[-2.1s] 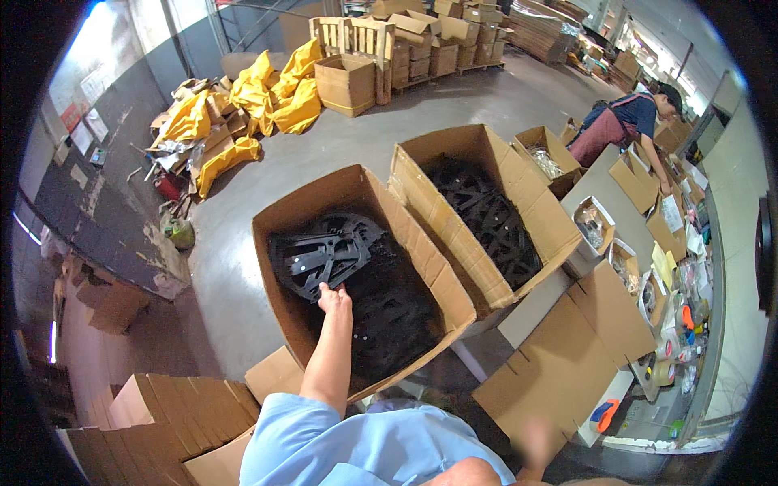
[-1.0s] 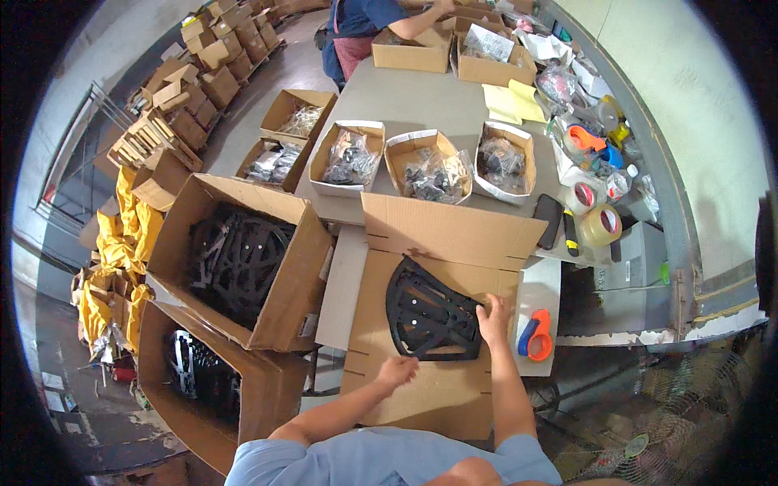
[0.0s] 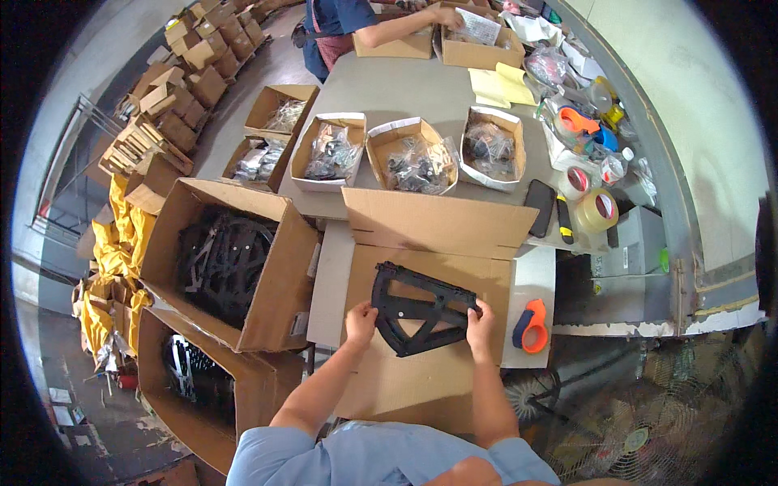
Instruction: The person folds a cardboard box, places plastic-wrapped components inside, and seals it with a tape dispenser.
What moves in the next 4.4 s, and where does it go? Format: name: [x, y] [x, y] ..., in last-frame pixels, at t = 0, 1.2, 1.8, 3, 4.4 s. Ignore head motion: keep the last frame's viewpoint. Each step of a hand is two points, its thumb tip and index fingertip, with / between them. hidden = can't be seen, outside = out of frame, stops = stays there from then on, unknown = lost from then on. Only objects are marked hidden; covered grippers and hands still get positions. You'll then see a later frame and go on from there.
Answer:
stack of black plastic brackets: [421, 309] [397, 273] stops
stack of black plastic brackets: hidden hidden hidden [201, 260] [219, 245]
white cardboard tray: [492, 148] [498, 155] [433, 281] [488, 161] [488, 161]
bunch of bagged hardware: [490, 147] [497, 150] hidden [443, 296] [443, 296]
left hand: [376, 310]/[376, 303] [426, 332]/[413, 297] [422, 330]/[399, 288] [234, 262]/[218, 262] [207, 261]/[196, 262]
right hand: [469, 310]/[477, 301] [530, 225]/[524, 215] [475, 310]/[494, 290] [508, 318]/[515, 308] [483, 371]/[490, 363]

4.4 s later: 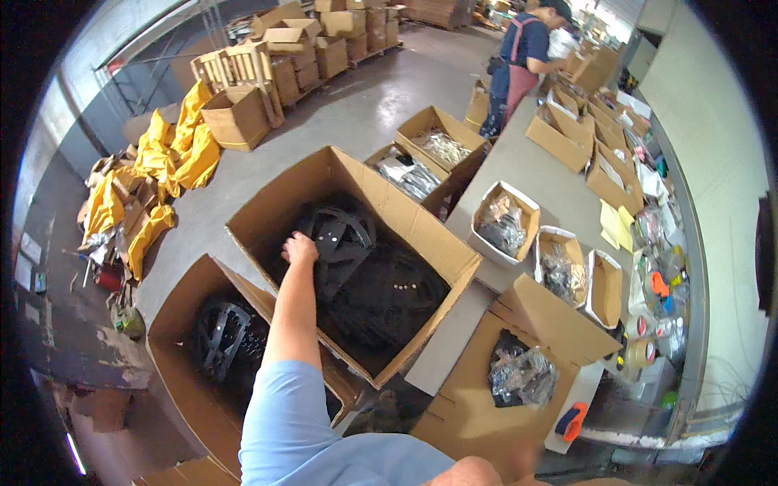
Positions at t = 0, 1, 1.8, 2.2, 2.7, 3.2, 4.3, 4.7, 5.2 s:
stack of black plastic brackets: [336, 236] [532, 381] [530, 386] hidden hidden hidden hidden hidden hidden
fold-up cardboard box: [504, 389] [504, 389] [511, 399] [517, 382] [511, 382] [508, 375] [513, 376] [518, 374] [504, 374]
orange and blue tape dispenser: [571, 422] [571, 422] [571, 422] [571, 422] [571, 422] [571, 422] [494, 448] [562, 409] [508, 444]
left hand: [311, 244]/[295, 236] [508, 402]/[531, 402] [457, 469]/[477, 458] [520, 377]/[535, 359] [506, 396]/[520, 376] [505, 391]/[515, 373] [505, 394]/[517, 376] [506, 434]/[526, 409] [506, 426]/[522, 411]
right hand: [515, 445]/[521, 440] [508, 443]/[514, 438] [559, 354]/[580, 333] [540, 390]/[556, 370] [518, 403]/[539, 387] [558, 403]/[563, 400] [497, 444]/[496, 438] [531, 419]/[548, 408] [537, 341]/[543, 339]

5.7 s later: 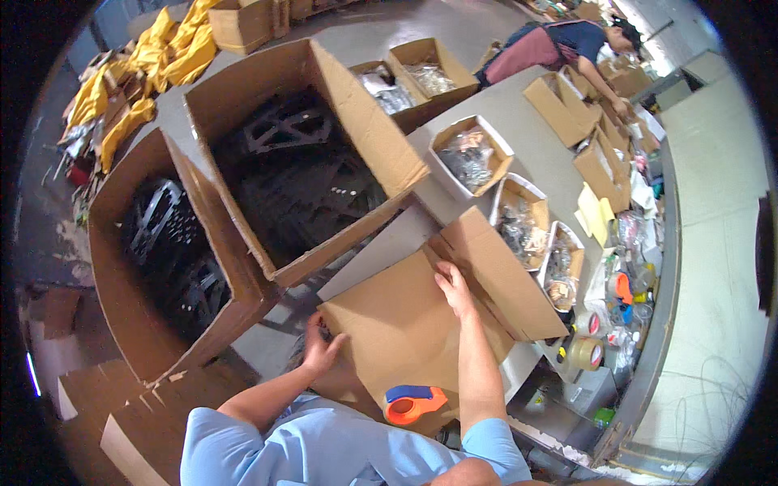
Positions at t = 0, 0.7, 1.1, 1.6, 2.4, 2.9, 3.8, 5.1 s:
fold-up cardboard box: [407, 334] [419, 353] [424, 348] [420, 352] [423, 352] [417, 352] [378, 359] [353, 347]
orange and blue tape dispenser: [413, 403] [413, 403] [422, 366] [404, 312] [414, 334] [446, 390] [419, 377] [454, 418]
left hand: [344, 338]/[323, 313] [368, 321]/[362, 310] [397, 304]/[390, 299] [393, 279]/[396, 288] [401, 293]/[393, 290] [385, 302]/[378, 296] [462, 349]/[468, 341] [424, 386]/[425, 380]
right hand: [438, 274]/[438, 265] [422, 305]/[435, 291] [395, 381]/[414, 377] [406, 334]/[419, 310] [419, 352]/[421, 324] [442, 408]/[453, 381] [415, 409]/[428, 415] [456, 421]/[459, 420]

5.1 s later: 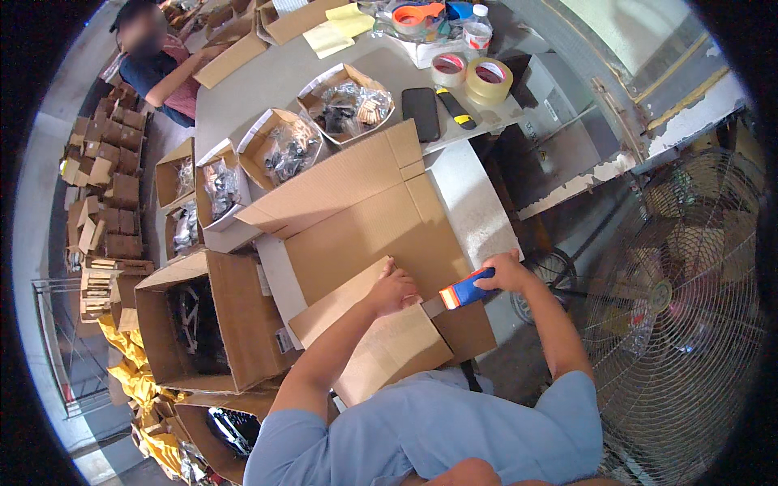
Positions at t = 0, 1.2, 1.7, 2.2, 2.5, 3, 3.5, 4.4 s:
fold-up cardboard box: [371, 334] [376, 317] [263, 475] [310, 479] [350, 470] stops
orange and blue tape dispenser: [469, 289] [484, 236] stops
left hand: [418, 301]/[414, 296] [322, 351]/[317, 342] outside outside outside outside [292, 418]/[281, 414] [288, 412]/[278, 406]
right hand: [475, 289]/[485, 279] [417, 299]/[415, 286] [249, 461]/[254, 454] outside/[287, 479] [328, 467]/[311, 454] outside/[223, 482] [398, 307]/[397, 294] [399, 350]/[399, 334]

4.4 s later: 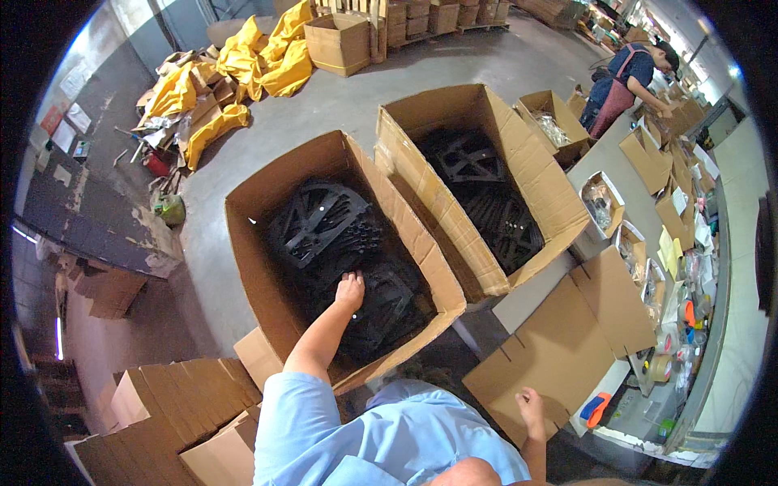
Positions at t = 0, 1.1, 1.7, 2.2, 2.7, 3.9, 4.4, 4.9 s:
stack of black plastic brackets: [377, 301] [572, 358] [581, 344] [582, 314] stops
stack of black plastic brackets: [466, 160] [466, 160] [466, 160] [466, 160] [466, 160] [466, 160] [472, 163] [581, 175]
white cardboard tray: [654, 295] [654, 295] [645, 297] [673, 307] [609, 343] [658, 300] stops
bunch of bagged hardware: [665, 311] [665, 311] [653, 305] [685, 311] [596, 363] [585, 343] [585, 343] [592, 342]
left hand: [358, 289]/[360, 273] [577, 352]/[581, 349] [544, 376]/[561, 355] [546, 373]/[563, 340] [562, 367]/[572, 325] [535, 207]/[531, 194] [476, 181]/[473, 180] [558, 186]/[557, 184]
right hand: [517, 396]/[523, 390] [592, 386]/[591, 385] [634, 321]/[630, 323] [668, 352]/[672, 342] [606, 374]/[624, 359] [599, 358]/[603, 356] [570, 395]/[574, 395] [586, 354]/[596, 347]

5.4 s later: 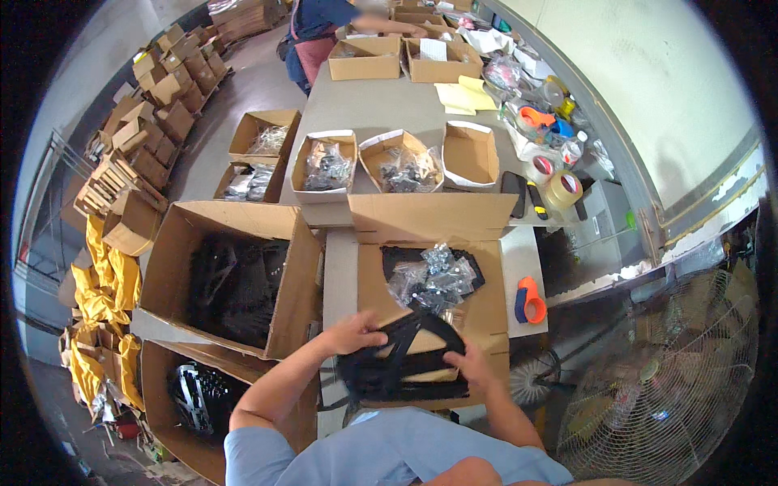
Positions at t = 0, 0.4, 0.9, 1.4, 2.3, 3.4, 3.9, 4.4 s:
stack of black plastic brackets: [402, 357] [431, 287] [439, 282] [439, 282] hidden hidden hidden hidden
fold-up cardboard box: [432, 304] [432, 304] [436, 308] [437, 297] [435, 291] stops
orange and blue tape dispenser: [529, 301] [529, 301] [529, 301] [529, 301] [529, 301] [447, 279] [460, 371] [483, 298]
left hand: [381, 338]/[380, 328] [418, 401]/[434, 383] [417, 351]/[414, 346] [428, 302]/[431, 286] [428, 313]/[424, 286] [435, 307]/[434, 286] [451, 325]/[445, 292] [458, 338]/[460, 312]
right hand: [444, 353]/[449, 338] [458, 284]/[473, 277] [457, 228]/[471, 199] [449, 291]/[460, 257] [444, 310]/[454, 283] [441, 279]/[443, 270] [461, 353]/[459, 351] [424, 283]/[439, 261]

